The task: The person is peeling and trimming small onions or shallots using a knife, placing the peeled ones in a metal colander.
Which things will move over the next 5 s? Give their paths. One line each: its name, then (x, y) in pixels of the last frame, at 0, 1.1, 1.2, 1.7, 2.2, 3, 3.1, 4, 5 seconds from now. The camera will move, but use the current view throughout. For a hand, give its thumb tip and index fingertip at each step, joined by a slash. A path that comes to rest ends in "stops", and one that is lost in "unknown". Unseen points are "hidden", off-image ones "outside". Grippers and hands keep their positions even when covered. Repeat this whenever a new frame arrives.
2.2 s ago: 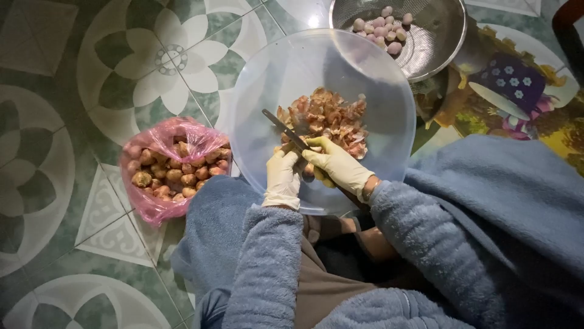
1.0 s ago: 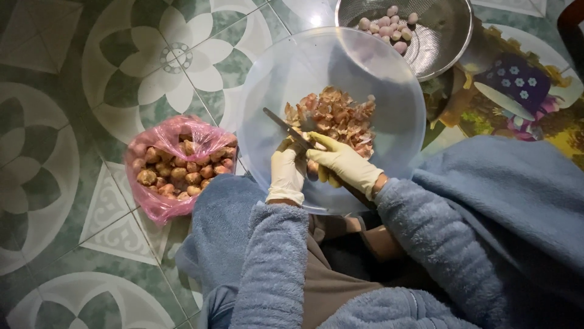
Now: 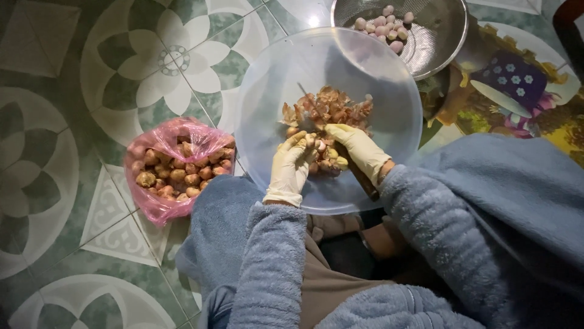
long dark knife with wooden handle: (338, 146) (314, 148) (315, 149) (340, 144) (319, 153) (323, 156) (321, 154) (340, 149) (321, 156)
right hand: (328, 128)/(328, 126) (307, 148)/(310, 136) (308, 148)/(312, 137) (332, 127)/(329, 132) (314, 153)/(318, 135) (316, 150)/(320, 136) (309, 155)/(317, 135) (341, 128)/(345, 165) (311, 163)/(318, 137)

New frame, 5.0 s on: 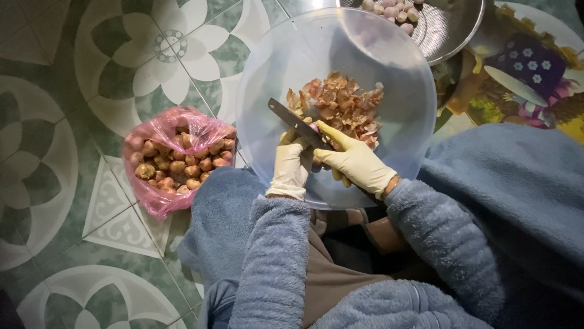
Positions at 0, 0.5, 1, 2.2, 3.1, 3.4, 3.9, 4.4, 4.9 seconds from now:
long dark knife with wooden handle: (324, 146) (330, 145) (346, 140) (336, 143) (328, 147) (328, 146) (346, 145) (330, 146) (338, 142)
left hand: (316, 136)/(306, 121) (310, 136)/(303, 127) (311, 131)/(309, 121) (315, 132)/(309, 125) (319, 135)/(308, 133) (315, 138)/(306, 134) (315, 130)/(311, 125) stops
right hand: (313, 154)/(321, 125) (320, 142)/(320, 126) (338, 129)/(334, 119) (330, 135)/(327, 124) (324, 151)/(320, 126) (322, 151)/(319, 127) (341, 132)/(336, 120) (326, 152)/(323, 132) (341, 137)/(333, 128)

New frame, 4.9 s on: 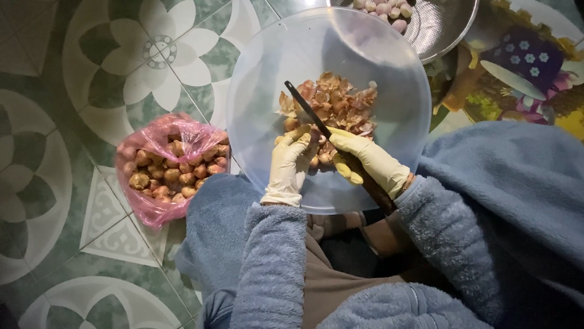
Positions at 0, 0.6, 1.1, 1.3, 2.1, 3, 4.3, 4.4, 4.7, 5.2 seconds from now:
long dark knife with wooden handle: (334, 143) (328, 149) (335, 143) (340, 144) (343, 143) (356, 134) (342, 143) (343, 143) (335, 148) (340, 148)
left hand: (314, 135)/(307, 129) (309, 147)/(302, 139) (310, 134)/(306, 129) (308, 134)/(308, 128) (317, 138)/(310, 129) (309, 133)/(304, 129) (320, 140)/(315, 133) stops
right hand: (337, 137)/(329, 128) (322, 156)/(319, 130) (339, 136)/(327, 135) (341, 127)/(337, 152) (344, 117)/(354, 156) (355, 120)/(349, 130) (328, 136)/(336, 117) (339, 134)/(334, 128) (332, 139)/(325, 128) (338, 138)/(325, 137)

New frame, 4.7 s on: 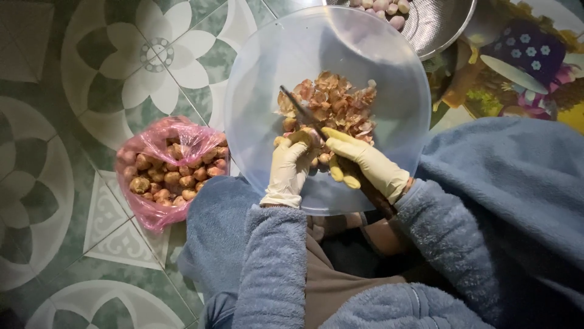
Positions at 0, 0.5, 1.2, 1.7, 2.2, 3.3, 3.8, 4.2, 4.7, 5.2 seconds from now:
long dark knife with wooden handle: (332, 147) (337, 147) (384, 96) (478, 20) (389, 93) (324, 149) (324, 149) (322, 149) (322, 147) (340, 132)
small purple shallot: hidden hidden hidden (293, 112) (295, 115) (310, 131) (309, 137) (307, 136) (310, 143) (320, 132)
left hand: (314, 140)/(305, 135) (316, 137)/(308, 134) (306, 130)/(301, 122) (301, 132)/(294, 123) (298, 113)/(294, 116) (305, 142)/(299, 135) (312, 144)/(309, 136) (308, 143)/(304, 139) (310, 144)/(305, 138) (317, 136)/(312, 125)
right hand: (329, 139)/(322, 127) (335, 137)/(322, 136) (387, 80)/(361, 85) outside (397, 62)/(377, 105) (318, 155)/(319, 129) (317, 156)/(317, 133) (319, 158)/(317, 130) (313, 151)/(316, 131) (338, 116)/(334, 128)

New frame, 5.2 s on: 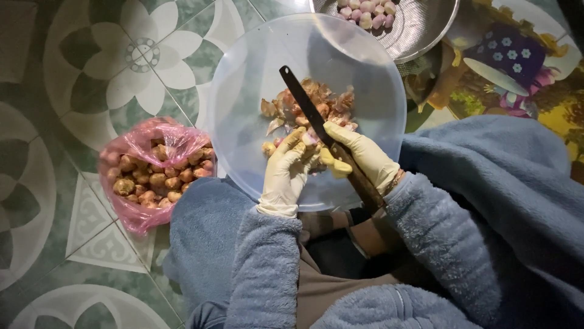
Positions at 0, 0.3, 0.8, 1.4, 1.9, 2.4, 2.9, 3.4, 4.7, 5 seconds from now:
long dark knife with wooden handle: (328, 139) (328, 141) (327, 148) (316, 152) (321, 147) (326, 144) (345, 135) (309, 152) (309, 150) (317, 148)
small purple shallot: (308, 139) (306, 141) (299, 138) (299, 141) (301, 138) (294, 137) (289, 136) (297, 139) stops
left hand: (305, 144)/(301, 133) (303, 138)/(298, 133) (296, 139)/(290, 131) (304, 149)/(291, 141) (298, 140)/(291, 135) (288, 137)/(283, 131) (288, 141)/(285, 132) (298, 145)/(290, 135) (302, 143)/(290, 140) (302, 142)/(296, 136)
right hand: (325, 124)/(322, 136) (326, 128)/(322, 132) (323, 139)/(316, 129) (306, 149)/(300, 140) (321, 137)/(311, 129) (321, 134)/(316, 124) (342, 122)/(336, 116) (302, 157)/(301, 136) (303, 156)/(300, 138) (311, 147)/(308, 132)

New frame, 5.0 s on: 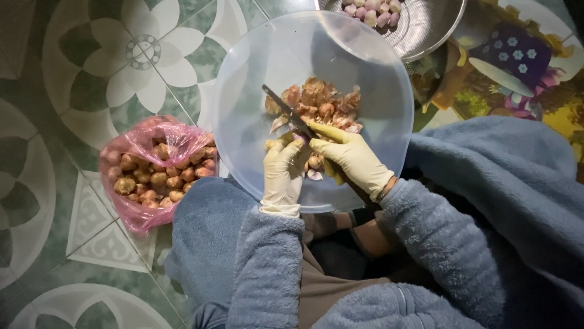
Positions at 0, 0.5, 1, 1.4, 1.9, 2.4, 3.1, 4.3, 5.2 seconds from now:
long dark knife with wooden handle: (319, 144) (327, 145) (338, 138) (313, 153) (312, 147) (309, 148) (332, 142) (368, 137) (362, 141)
left hand: (303, 139)/(297, 132) (301, 139)/(294, 131) (296, 138)/(292, 127) (299, 145)/(295, 138) (298, 140)/(295, 140) (300, 139)/(293, 139) (302, 134)/(303, 134) (284, 86)/(275, 83) (281, 126)/(280, 134)
right hand: (312, 143)/(310, 128) (321, 138)/(315, 125) (330, 128)/(328, 114) (309, 159)/(306, 134) (306, 151)/(306, 135) (303, 152)/(304, 134) (324, 132)/(327, 113) (365, 115)/(358, 133) (355, 120)/(355, 136)

